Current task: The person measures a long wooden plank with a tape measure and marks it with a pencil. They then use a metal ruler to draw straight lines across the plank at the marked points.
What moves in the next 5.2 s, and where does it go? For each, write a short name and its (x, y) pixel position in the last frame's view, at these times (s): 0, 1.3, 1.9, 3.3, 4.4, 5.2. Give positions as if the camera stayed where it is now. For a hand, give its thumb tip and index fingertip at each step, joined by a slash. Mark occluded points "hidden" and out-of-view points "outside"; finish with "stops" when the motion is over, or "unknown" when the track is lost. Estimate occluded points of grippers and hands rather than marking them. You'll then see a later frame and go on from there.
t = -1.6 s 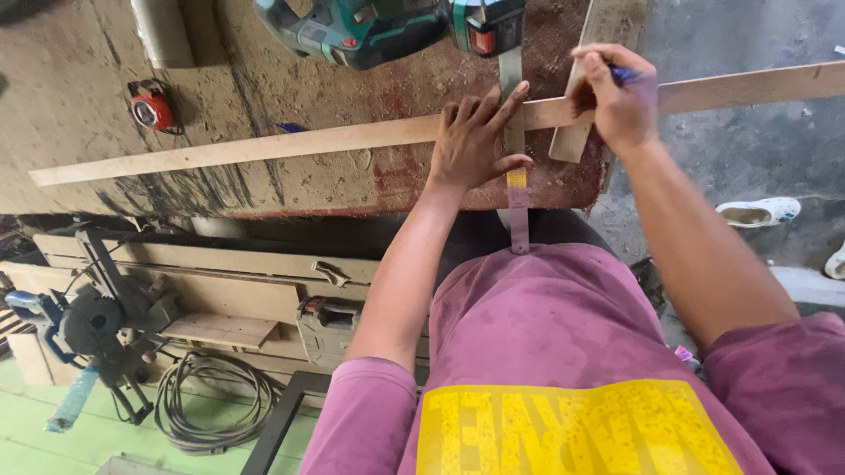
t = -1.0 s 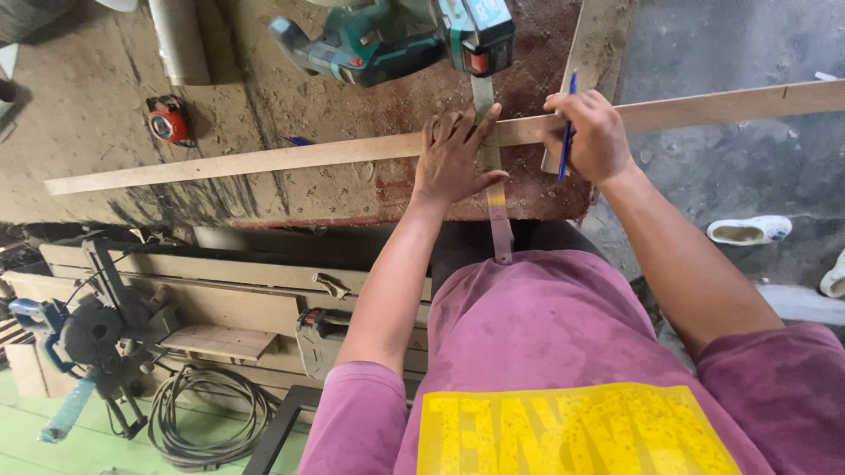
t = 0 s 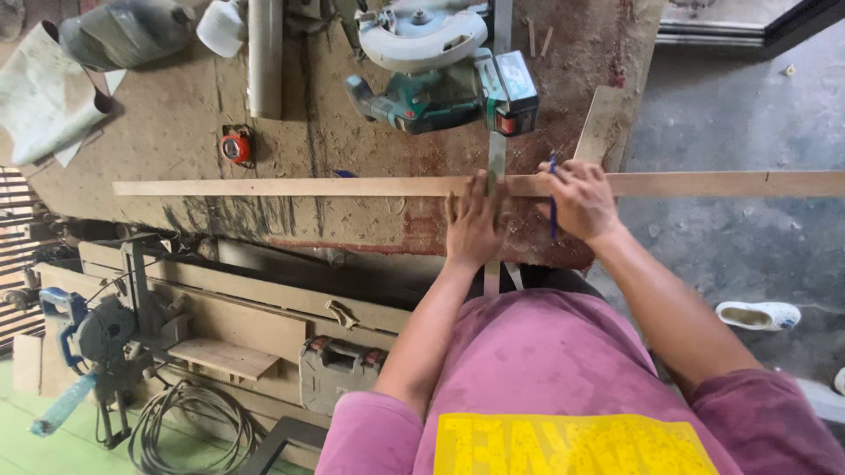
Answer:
long thin wooden plank: (436, 186) (485, 181) (527, 192) (540, 198) (524, 202) (518, 201)
steel ruler: (496, 152) (586, 140) (494, 174) (481, 182) (496, 197) (496, 201)
blue pen: (553, 195) (639, 188) (691, 201) (744, 212) (560, 217) (559, 215)
short wooden offcut: (598, 139) hidden (625, 158) (630, 194) stops
left hand: (514, 210)/(503, 172) (583, 220)/(599, 162) (498, 232)/(504, 178) (484, 234)/(480, 186) (507, 240)/(493, 186) (508, 240)/(494, 186)
right hand: (540, 199)/(542, 172) (608, 199)/(627, 169) (651, 206)/(679, 180) (687, 212)/(727, 180) (539, 216)/(549, 198) (535, 208)/(547, 198)

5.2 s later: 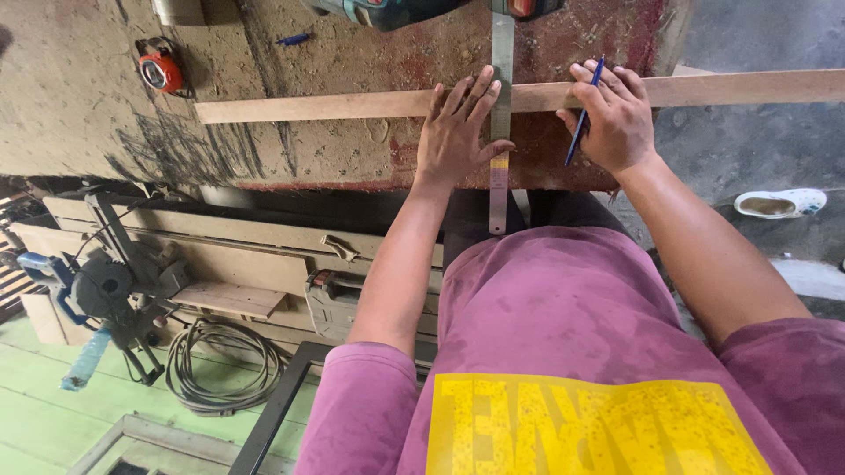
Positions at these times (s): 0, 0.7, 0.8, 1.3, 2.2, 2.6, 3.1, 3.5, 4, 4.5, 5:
steel ruler: (502, 98) (501, 100) (502, 99) (500, 103) (503, 102) (510, 103) (513, 108) (501, 109) (508, 105) (514, 104) (521, 106)
blue pen: (585, 111) (587, 113) (587, 113) (586, 113) (587, 118) (594, 121) (601, 123) (602, 123) (604, 120) (591, 123) (561, 119)
left hand: (517, 148)/(499, 77) (523, 144)/(500, 75) (525, 140)/(500, 74) (526, 135)/(502, 75) (523, 128)/(502, 77) (529, 131)/(508, 77) (529, 139)/(511, 85) (514, 137)/(503, 85) (518, 136)/(508, 78) (531, 132)/(516, 76) (538, 131)/(524, 77)
right hand: (553, 103)/(570, 88) (557, 109)/(566, 91) (557, 108)/(566, 91) (560, 110)/(562, 93) (556, 111)/(561, 97) (566, 112)/(570, 99) (569, 114)/(576, 101) (572, 115)/(578, 100) (573, 112)/(577, 96) (552, 121)/(567, 96) (538, 106)/(516, 87)

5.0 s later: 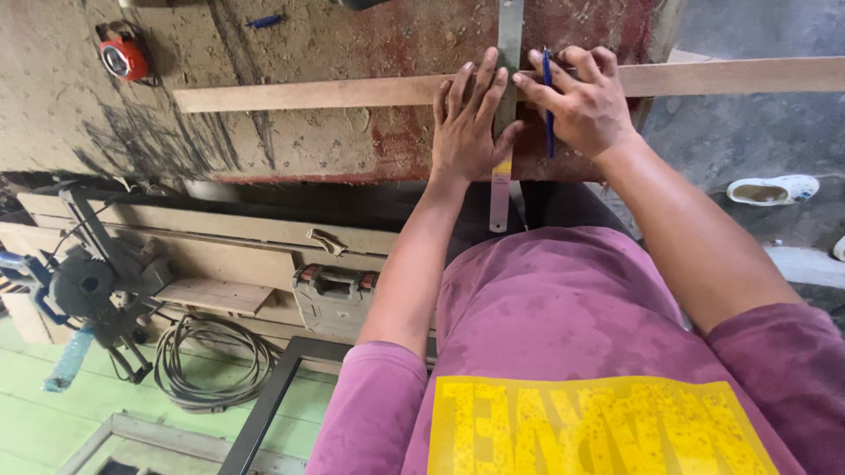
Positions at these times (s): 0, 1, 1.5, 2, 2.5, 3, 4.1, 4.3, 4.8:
blue pen: (548, 103) (550, 104) (550, 104) (551, 105) (551, 105) (552, 103) (554, 100) (573, 91) (601, 103)
left hand: (524, 117)/(509, 58) (518, 125)/(511, 62) (513, 125)/(508, 64) (510, 130)/(511, 68) (511, 130)/(512, 64) stops
right hand: (524, 90)/(500, 69) (539, 81)/(510, 72) (538, 90)/(512, 76) (517, 111)/(508, 70) (512, 114)/(508, 66) (523, 110)/(512, 67) (520, 110)/(513, 66) (528, 92)/(533, 39) (565, 49)/(546, 44)

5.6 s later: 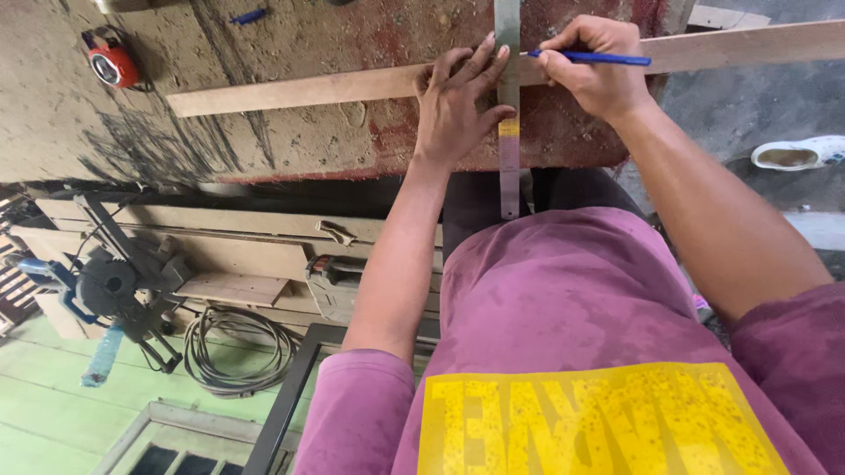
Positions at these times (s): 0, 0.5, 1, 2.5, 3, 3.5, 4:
long thin wooden plank: (528, 70) (528, 70) (528, 70) (528, 70) (514, 58) (461, 49) (429, 37)
steel ruler: (508, 82) (509, 79) (510, 78) (503, 78) (479, 64) (413, 18) (340, 43)
blue pen: (588, 57) (582, 56) (583, 55) (595, 37) (570, 70) (551, 54) (566, 39)
left hand: (516, 114)/(512, 42) (519, 112)/(515, 40) (518, 109)/(516, 37) (510, 114)/(505, 42) (491, 106)/(472, 52) (428, 98)/(401, 51) (289, 184)/(275, 157)
right hand: (525, 38)/(530, 39) (520, 40)/(524, 35) (522, 39)/(528, 35) (526, 41)/(525, 44) (531, 77)/(534, 42) (523, 56)/(518, 33) (535, 37)/(532, 12)

